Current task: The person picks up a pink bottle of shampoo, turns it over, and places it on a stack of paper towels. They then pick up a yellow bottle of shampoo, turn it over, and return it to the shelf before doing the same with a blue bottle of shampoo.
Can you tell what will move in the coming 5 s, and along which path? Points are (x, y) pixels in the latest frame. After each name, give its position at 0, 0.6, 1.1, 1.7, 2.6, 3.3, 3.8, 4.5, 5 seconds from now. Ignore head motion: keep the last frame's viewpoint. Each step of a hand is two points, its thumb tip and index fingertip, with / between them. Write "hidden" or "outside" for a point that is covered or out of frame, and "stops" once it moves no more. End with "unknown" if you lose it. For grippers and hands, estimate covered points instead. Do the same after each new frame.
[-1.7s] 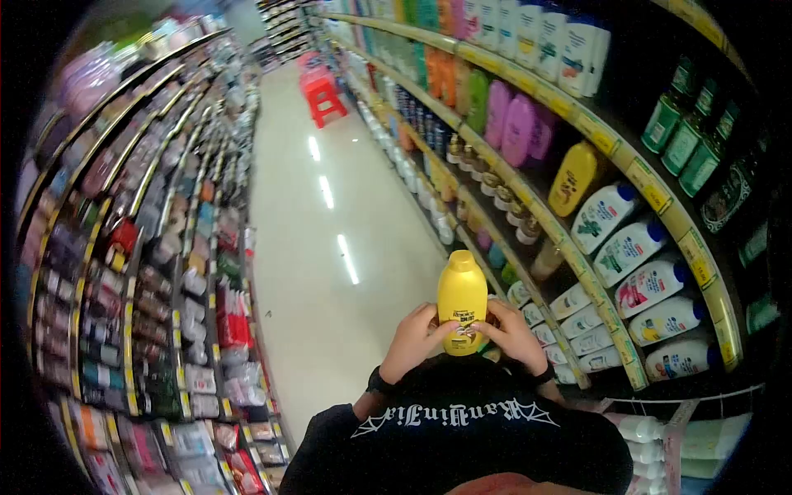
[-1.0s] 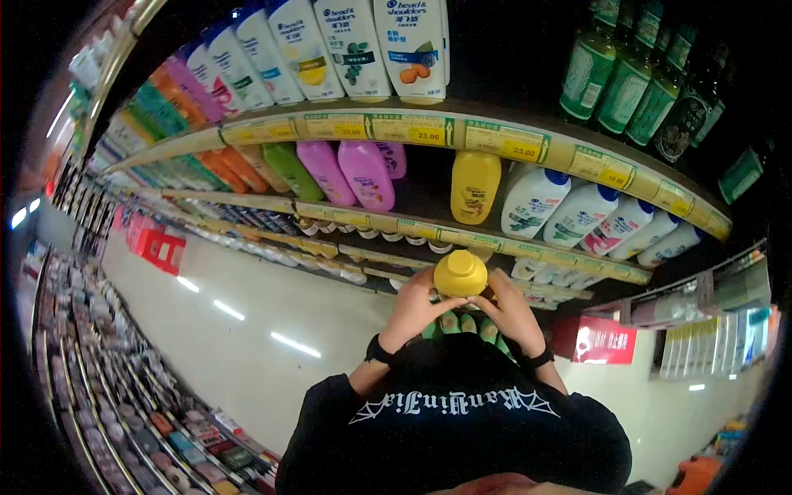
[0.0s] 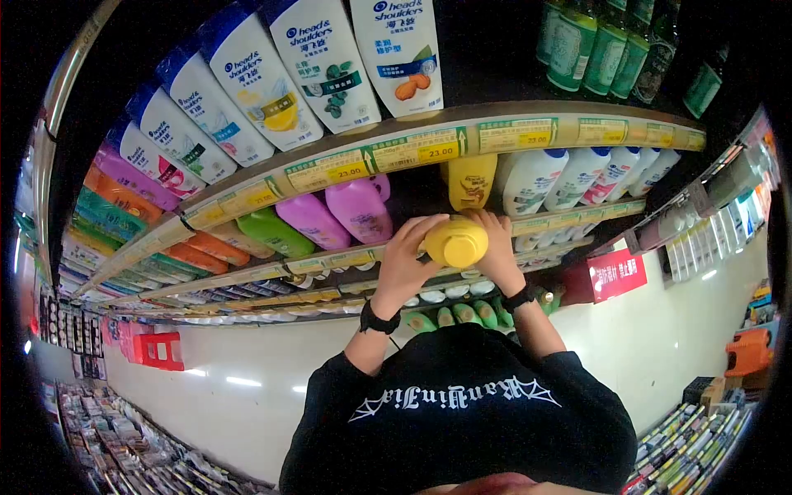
yellow shampoo bottle: (455, 244) (478, 214) (480, 187) (480, 189) (480, 189) hidden hidden hidden hidden
left hand: (448, 255)/(444, 216) (476, 231)/(467, 198) (470, 212)/(453, 190) (540, 311)/(535, 286) (693, 410)/(695, 408) (735, 336)/(734, 336) (737, 297)/(736, 296) (756, 280)/(756, 280) (756, 247)/(756, 247)
right hand: (466, 243)/(465, 215) (491, 231)/(501, 200) (487, 239)/(506, 200) (617, 320)/(618, 302) (685, 450)/(687, 445) (732, 378)/(733, 373) (740, 323)/(740, 318) (758, 293)/(757, 289) (760, 266)/(759, 263)

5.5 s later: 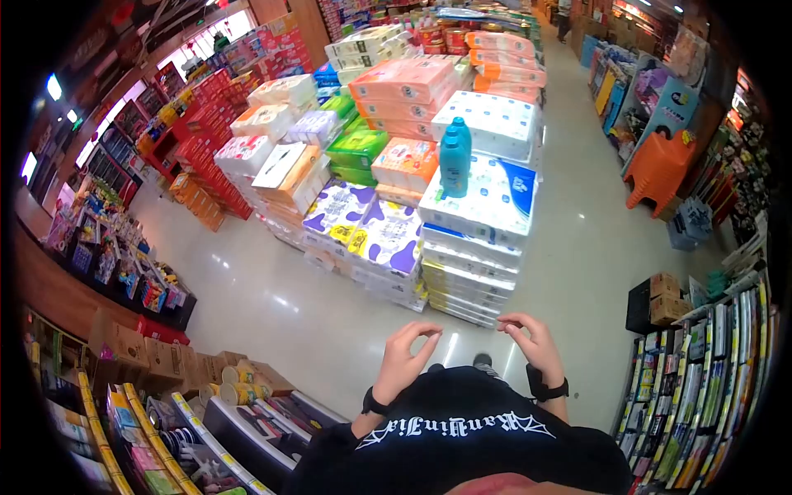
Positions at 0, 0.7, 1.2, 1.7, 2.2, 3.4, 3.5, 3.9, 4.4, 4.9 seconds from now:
blue shampoo bottle: (453, 166) (453, 166) (453, 166) (455, 174) (457, 182) (536, 436) (549, 482) outside hidden hidden
left hand: (434, 337)/(438, 330) (440, 215)/(436, 205) (447, 187)/(433, 177) (453, 191)/(448, 184) (454, 202)/(446, 194) (561, 426)/(547, 428) (573, 465)/(560, 465) outside outside unknown
right hand: (508, 328)/(501, 320) (493, 198)/(487, 183) (483, 188)/(483, 178) (458, 186)/(462, 182) (462, 200)/(469, 197) (556, 408)/(541, 410) (565, 453)/(552, 453) outside outside unknown

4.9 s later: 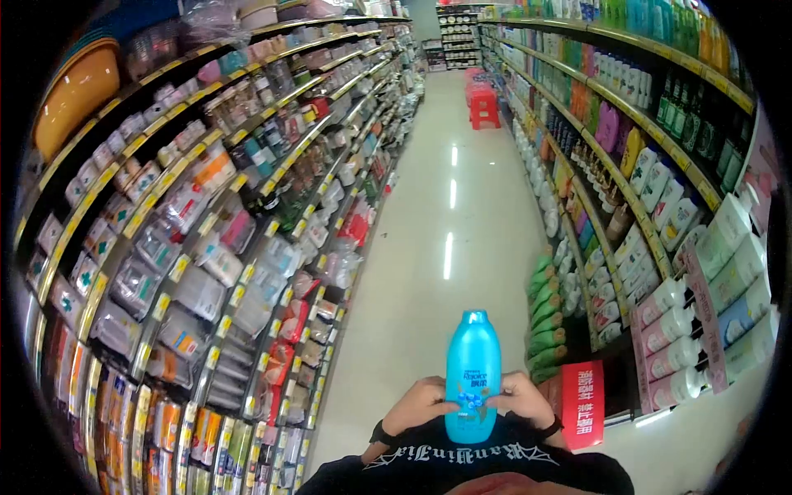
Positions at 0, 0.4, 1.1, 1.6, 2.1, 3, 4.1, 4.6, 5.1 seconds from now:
blue shampoo bottle: (473, 377) (503, 295) (497, 196) (548, 147) (592, 159) (618, 142) (624, 144) stops
left hand: (458, 408)/(462, 398) (487, 326)/(487, 321) (489, 214)/(490, 219) (543, 161)/(540, 166) (584, 165)/(583, 162) (612, 145)/(620, 141) (596, 173)/(608, 164) (562, 230)/(563, 234) (508, 294)/(505, 299)
right hand: (480, 404)/(481, 399) (507, 323)/(505, 323) (504, 211)/(502, 215) (553, 158)/(552, 159) (591, 168)/(595, 173) (607, 145)/(624, 151) (591, 186)/(599, 192) (505, 243)/(514, 254) (434, 295)/(438, 307)

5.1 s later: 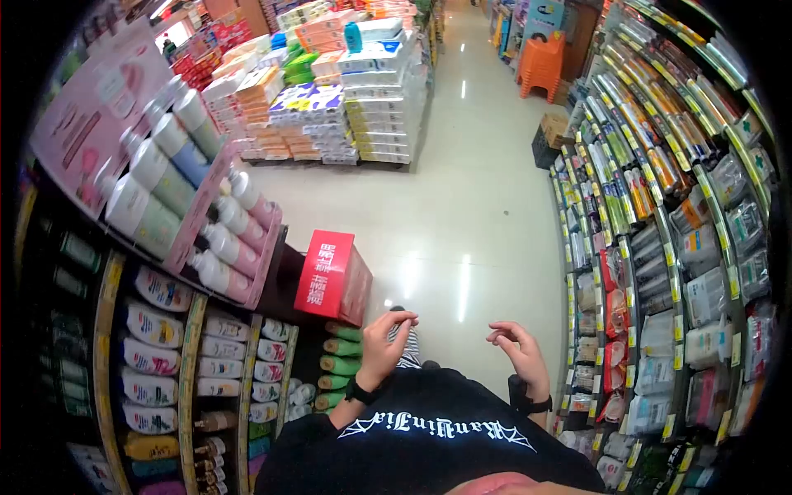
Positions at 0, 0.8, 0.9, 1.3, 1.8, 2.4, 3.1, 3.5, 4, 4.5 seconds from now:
left hand: (408, 321)/(413, 316) (375, 158)/(378, 156) (371, 152)/(374, 150) (372, 99)/(374, 97) (388, 75)/(389, 74) (336, 50)/(332, 46) (325, 45)/(322, 44) (339, 41)/(339, 42) (350, 43)/(345, 43) (351, 49)/(348, 44)
right hand: (499, 338)/(492, 327) (443, 177)/(439, 173) (437, 168)/(434, 165) (432, 102)/(429, 102) (434, 86)/(429, 86) (380, 53)/(377, 54) (355, 39)/(353, 41) (363, 34)/(361, 35) (357, 39)/(360, 40) (355, 51)/(355, 46)

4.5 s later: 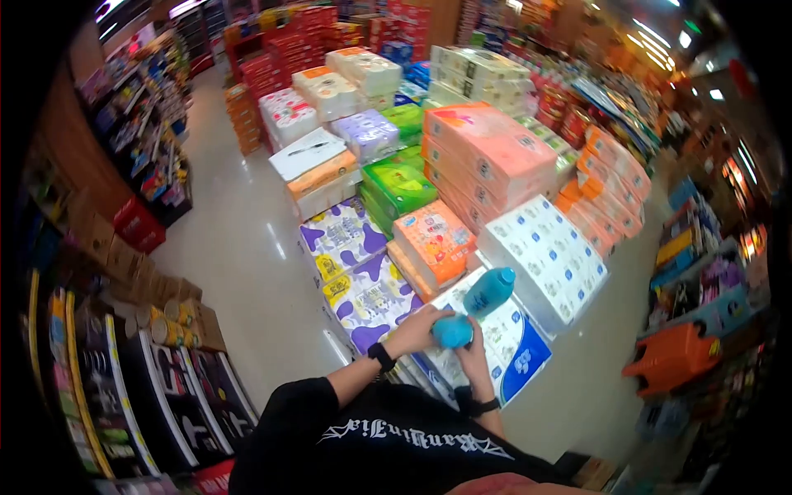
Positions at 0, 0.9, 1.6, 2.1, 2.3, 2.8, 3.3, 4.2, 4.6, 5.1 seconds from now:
blue shampoo bottle: (452, 330) (263, 460) hidden hidden hidden hidden hidden hidden hidden hidden
left hand: (442, 339)/(453, 312) (282, 472)/(271, 460) outside unknown
right hand: (449, 343)/(467, 317) (284, 466)/(277, 445) unknown

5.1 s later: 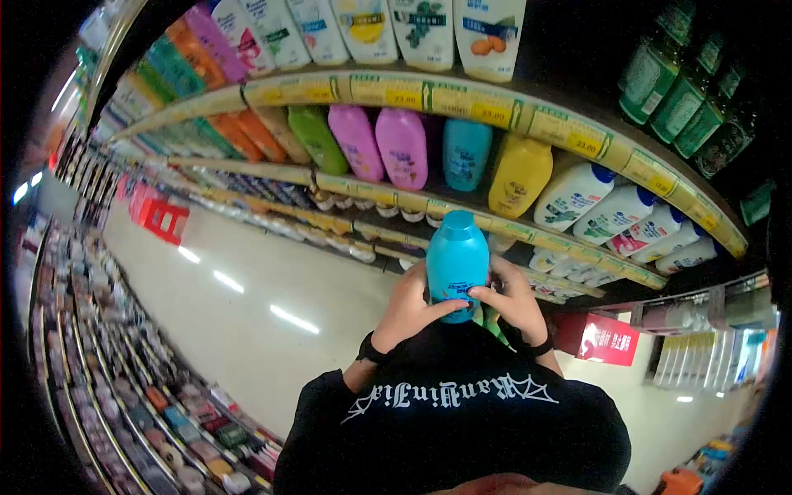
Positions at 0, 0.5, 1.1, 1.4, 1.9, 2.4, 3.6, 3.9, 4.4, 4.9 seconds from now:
blue shampoo bottle: (457, 266) (458, 197) (464, 186) (465, 182) (470, 170) (466, 164) (467, 157) stops
left hand: (464, 304)/(446, 260) (445, 214)/(455, 174) (460, 206)/(455, 171) (461, 200)/(458, 166) (461, 195)/(449, 157) (447, 199)/(442, 160) (432, 263)/(435, 215) (446, 341)/(463, 321) outside outside
right hand: (467, 291)/(488, 283) (443, 222)/(478, 194) (447, 209)/(471, 195) (448, 204)/(472, 192) (450, 195)/(492, 188) (447, 193)/(488, 184) (454, 242)/(470, 224) (536, 411)/(548, 399) outside outside

